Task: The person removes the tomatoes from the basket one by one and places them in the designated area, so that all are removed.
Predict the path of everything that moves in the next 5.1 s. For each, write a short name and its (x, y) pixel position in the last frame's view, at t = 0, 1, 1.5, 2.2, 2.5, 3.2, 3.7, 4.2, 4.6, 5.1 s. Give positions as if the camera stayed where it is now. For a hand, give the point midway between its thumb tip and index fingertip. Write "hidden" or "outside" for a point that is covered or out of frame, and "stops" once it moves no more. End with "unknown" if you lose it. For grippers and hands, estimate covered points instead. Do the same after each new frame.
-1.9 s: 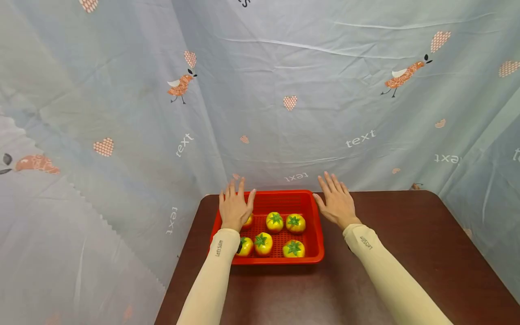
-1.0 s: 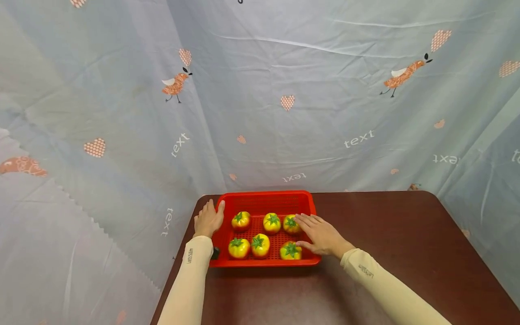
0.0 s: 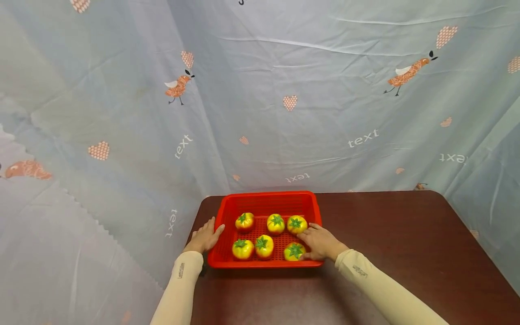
yellow tomato with green stem: (295, 253) (293, 252) (291, 236) (297, 214) (305, 204) (336, 188) (344, 200) (342, 211) (342, 216) (341, 220)
right hand: (288, 246) (281, 248) (280, 233) (287, 212) (294, 201) (325, 185) (333, 198) (330, 209) (330, 213) (330, 216)

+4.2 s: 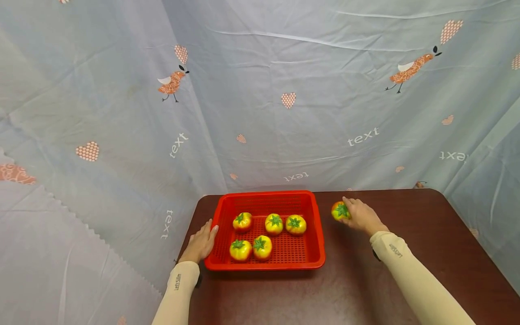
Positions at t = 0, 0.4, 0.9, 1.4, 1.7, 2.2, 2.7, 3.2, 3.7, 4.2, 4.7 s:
yellow tomato with green stem: (341, 211) (341, 216) (340, 220) (340, 222) stops
right hand: (330, 208) (329, 213) (329, 216) (329, 218) (328, 220) (326, 221) (326, 221) (326, 221) (326, 218) (320, 213) (317, 212)

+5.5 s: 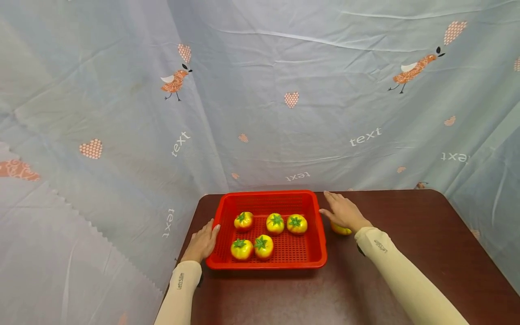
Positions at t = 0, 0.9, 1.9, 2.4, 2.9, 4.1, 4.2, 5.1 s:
right hand: (311, 201) (291, 200) (281, 217) (282, 219) (281, 221) (284, 223) (283, 223) (280, 218)

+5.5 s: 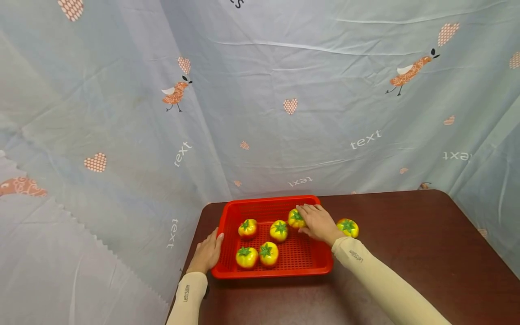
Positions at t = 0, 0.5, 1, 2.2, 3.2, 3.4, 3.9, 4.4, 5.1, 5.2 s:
yellow tomato with green stem: (297, 218) (299, 215) (299, 216) (306, 210) (329, 196) (337, 193) (357, 194) (368, 198) (374, 216) (375, 217)
right hand: (286, 218) (287, 214) (288, 216) (294, 209) (318, 195) (326, 193) (345, 193) (356, 198) (362, 214) (362, 215)

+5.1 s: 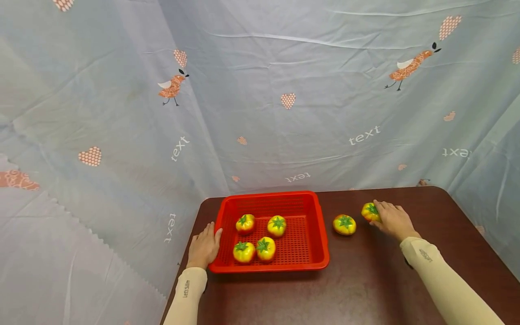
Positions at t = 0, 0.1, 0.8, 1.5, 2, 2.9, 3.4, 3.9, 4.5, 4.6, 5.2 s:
right hand: (359, 211) (360, 212) (360, 217) (362, 218) (361, 218) (359, 216) (350, 208) (335, 201) (321, 201) (318, 201) (303, 203)

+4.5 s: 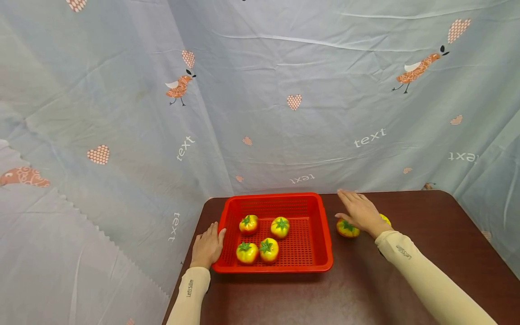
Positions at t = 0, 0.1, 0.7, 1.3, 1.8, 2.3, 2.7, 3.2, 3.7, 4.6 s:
right hand: (325, 203) (322, 203) (307, 204) (289, 205) (277, 211) (270, 216) (262, 223) (263, 231) (265, 227) (267, 225)

